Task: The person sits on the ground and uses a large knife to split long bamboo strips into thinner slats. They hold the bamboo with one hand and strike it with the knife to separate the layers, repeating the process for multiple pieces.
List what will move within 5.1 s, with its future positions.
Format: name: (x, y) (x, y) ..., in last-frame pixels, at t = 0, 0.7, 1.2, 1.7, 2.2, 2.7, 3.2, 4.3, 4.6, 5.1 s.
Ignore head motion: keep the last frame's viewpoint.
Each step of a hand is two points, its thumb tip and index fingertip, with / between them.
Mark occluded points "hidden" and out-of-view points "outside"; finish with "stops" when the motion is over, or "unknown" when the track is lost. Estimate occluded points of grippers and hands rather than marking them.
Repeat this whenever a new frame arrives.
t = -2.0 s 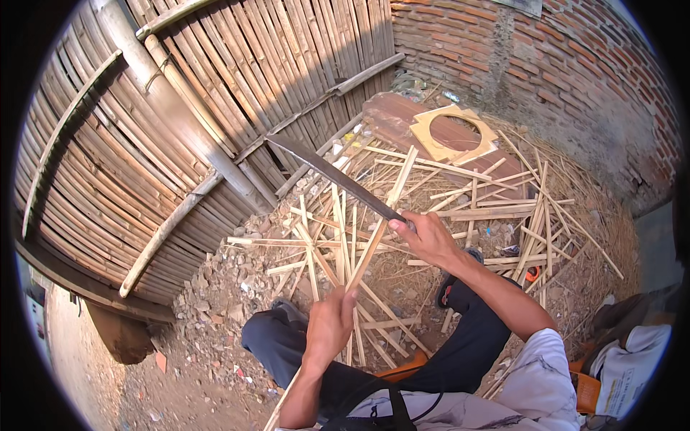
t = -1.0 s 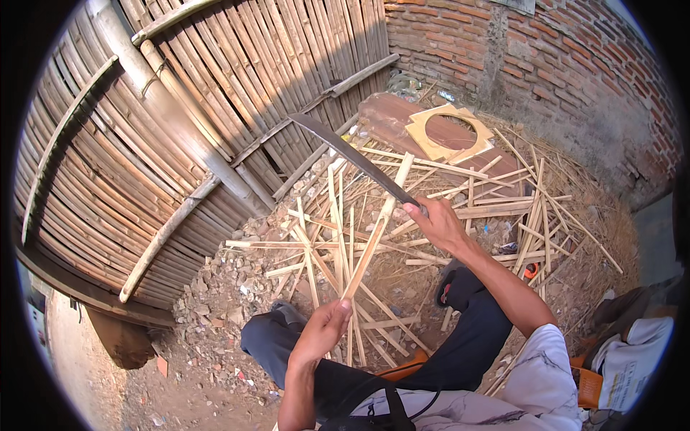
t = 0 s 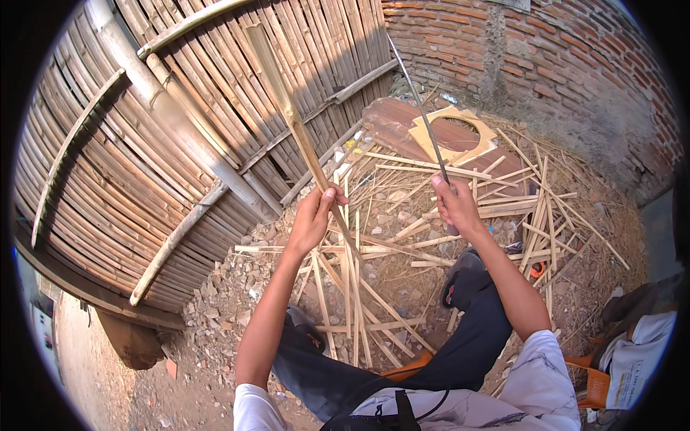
large knife: (428, 129) (423, 141) (425, 213) (390, 230) (382, 241) (376, 252) (379, 264) (401, 292) (398, 328) (400, 266)
long bamboo strip: (320, 178) (385, 209) (372, 208) (380, 233) (371, 240) (363, 241) (359, 238) (407, 194) (420, 194) (392, 204)
left hand: (331, 188)/(341, 193) (390, 188)/(388, 184) (373, 146)/(387, 143) (380, 150)/(384, 181) (349, 152)/(358, 177) (332, 156)/(343, 181) (326, 160)/(338, 181) (410, 178)/(400, 167) (427, 182)/(415, 170) (405, 172)/(401, 195)
right hand: (433, 179)/(435, 196) (429, 185)/(418, 198) (436, 230)/(415, 259) (403, 248)/(388, 281) (365, 292)/(375, 295) (365, 304)/(373, 303) (370, 314)/(378, 314) (386, 309)/(393, 311) (389, 306)/(397, 307) (384, 301)/(394, 301)

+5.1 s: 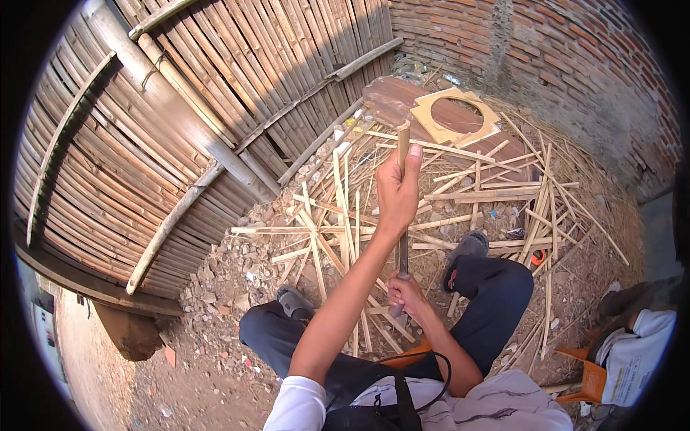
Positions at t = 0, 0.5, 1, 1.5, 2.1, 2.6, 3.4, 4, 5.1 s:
large knife: (403, 248) (390, 248) (388, 259) (384, 262) (394, 281) (394, 287) (410, 238) (499, 199) (545, 165)
long bamboo strip: (401, 183) (383, 224) (376, 218) (354, 214) (359, 204) (359, 204) (400, 198) (452, 246) (394, 181)
left hand: (416, 150)/(411, 175) (380, 179)/(366, 205) (369, 173)/(355, 201) (322, 140)/(330, 175) (333, 148)/(341, 155) (335, 149)/(344, 175) (411, 206)/(404, 194) (435, 261)/(439, 247) (327, 202)/(326, 198)
right hand: (386, 285)/(397, 284) (383, 296)/(392, 295) (386, 306)/(395, 306) (378, 303)/(385, 303) (379, 305)/(386, 307) (384, 311)/(391, 312) (395, 268)/(395, 274) (459, 240)/(456, 236) (539, 175)/(519, 179)

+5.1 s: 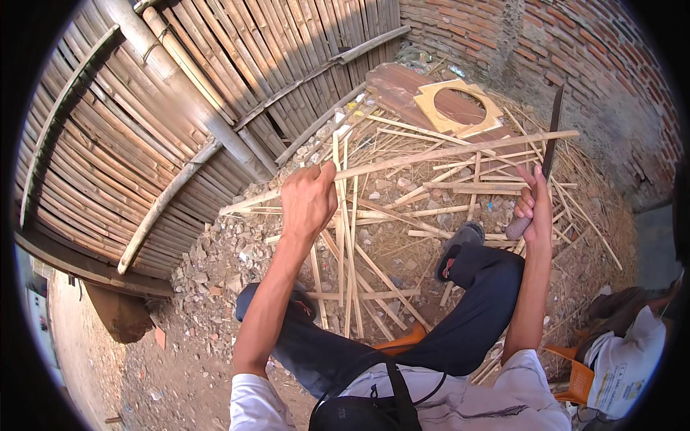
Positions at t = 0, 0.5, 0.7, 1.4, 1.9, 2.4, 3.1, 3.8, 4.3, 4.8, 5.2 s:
large knife: (548, 159) (501, 147) (394, 174) (331, 231) (341, 208) (352, 198) (340, 224) (397, 162) (416, 149) (457, 114) (498, 154)
long bamboo strip: (397, 163) (337, 226) (378, 240) (387, 214) (388, 214) (390, 224) (398, 231) (392, 238) (393, 248) (378, 244) (230, 217)
left hand: (328, 181)/(327, 177) (318, 258)/(314, 255) (354, 282)/(354, 274) (362, 275)/(367, 283) (361, 277)/(364, 288) (363, 283)/(364, 295) (370, 282)/(366, 289) (357, 295)/(356, 300) (351, 309)/(350, 315) (319, 335)/(323, 347) (213, 287)/(213, 297)
right hand: (541, 169)/(521, 171) (508, 187)/(491, 211) (443, 221)/(448, 227) (387, 257)/(403, 244) (391, 243)/(408, 234) (400, 233)/(416, 226) (392, 251)/(406, 243) (425, 203)/(440, 208) (443, 188)/(451, 201) (472, 157)/(481, 175) (489, 168)/(496, 180)

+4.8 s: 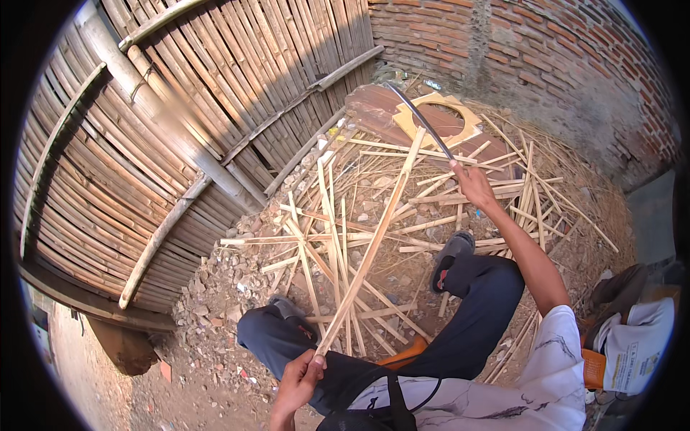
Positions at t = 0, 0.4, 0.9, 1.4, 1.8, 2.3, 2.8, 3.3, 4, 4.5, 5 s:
large knife: (429, 129) (474, 162) (464, 183) (457, 187) (453, 189) (453, 191) (454, 192) (452, 192) (450, 192) (450, 181) (410, 128)
long bamboo strip: (364, 264) (222, 251) (248, 236) (238, 303) (273, 384) (286, 401) hidden hidden hidden hidden hidden
long bamboo strip: (339, 253) (339, 253) (339, 253) (339, 253) (339, 253) (339, 253) (339, 253) (339, 253) (334, 252) (339, 211) (377, 187)
left hand: (317, 356)/(322, 367) (212, 317)/(213, 327) (232, 287)/(232, 285) (251, 352)/(247, 351) (281, 394)/(274, 394) (302, 411)/(298, 413) (210, 331)/(201, 327) (361, 318)/(352, 322) (367, 333)/(365, 332) (336, 288)/(343, 293) (362, 303)/(372, 304)
right hand: (448, 169)/(460, 185) (466, 177)/(474, 187) (465, 201)/(473, 210) (458, 204)/(467, 213) (455, 208)/(463, 216) stops

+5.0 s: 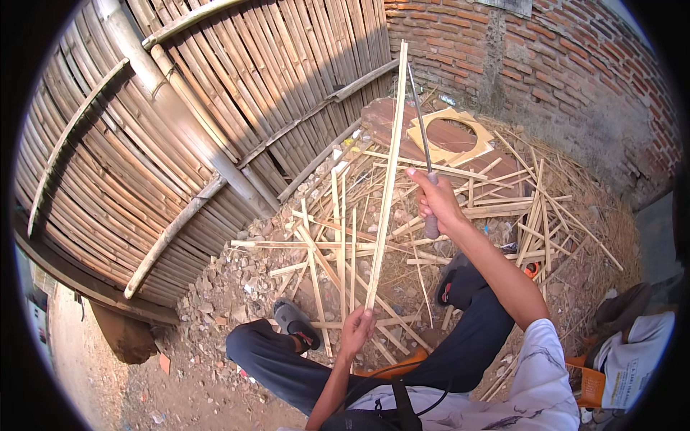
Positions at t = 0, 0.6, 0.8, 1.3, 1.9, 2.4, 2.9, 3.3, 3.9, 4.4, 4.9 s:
large knife: (425, 142) (425, 142) (411, 159) (385, 201) (388, 190) (378, 173) (333, 184) (333, 177) (395, 240) (384, 268) (383, 275)
long bamboo strip: (388, 194) (403, 185) (391, 184) (369, 194) (376, 207) (370, 197) (361, 217) (368, 211) (342, 211) (337, 211) (345, 215)
left hand: (368, 310)/(378, 312) (369, 298)/(367, 288) (367, 271)/(357, 253) (367, 194)/(359, 178) (333, 195)/(330, 185) (263, 229)/(298, 204) (344, 204)/(344, 197) (369, 201)/(368, 183) (346, 180)/(329, 186) (341, 176)/(326, 181) (354, 186)/(337, 184)
right hand: (412, 174)/(408, 178) (399, 183)/(408, 189) (389, 196)/(396, 200) (370, 228)/(377, 228) (377, 221)/(385, 226) (376, 217)/(381, 217) (361, 242)/(363, 243) (365, 239)/(370, 242) (392, 294)/(385, 291) (414, 338)/(400, 334) (394, 317)/(382, 313)

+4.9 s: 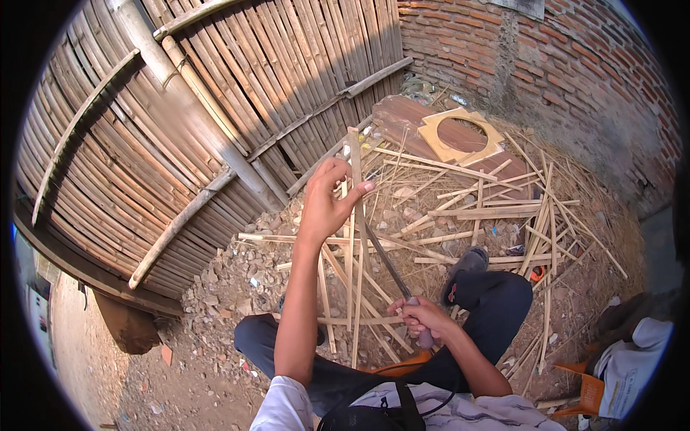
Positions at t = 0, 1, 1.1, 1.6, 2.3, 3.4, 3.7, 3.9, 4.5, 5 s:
large knife: (392, 272) (361, 259) (363, 248) (378, 282) (358, 267) (364, 268) (362, 270) (363, 273) (400, 254) (404, 262)
long bamboo strip: (359, 210) (337, 215) (344, 214) (336, 220) (329, 232) (336, 235) (340, 238) (327, 238) (340, 225) (357, 217)
left hand: (369, 181)/(352, 178) (329, 173)/(335, 185) (339, 170)/(346, 183) (323, 166)/(327, 182) (297, 187)/(303, 215) (310, 194)/(314, 222) (316, 191)/(319, 221) (299, 192)/(307, 220) (353, 202)/(346, 215) (360, 200)/(366, 227)
right hand: (402, 314)/(390, 310) (364, 287)/(371, 296) (366, 284)/(372, 292) (378, 311)/(385, 315) (359, 300)/(365, 307) (364, 297)/(367, 302) (359, 298)/(364, 304) (365, 300)/(368, 307) (385, 286)/(390, 290) (390, 295)/(395, 300)

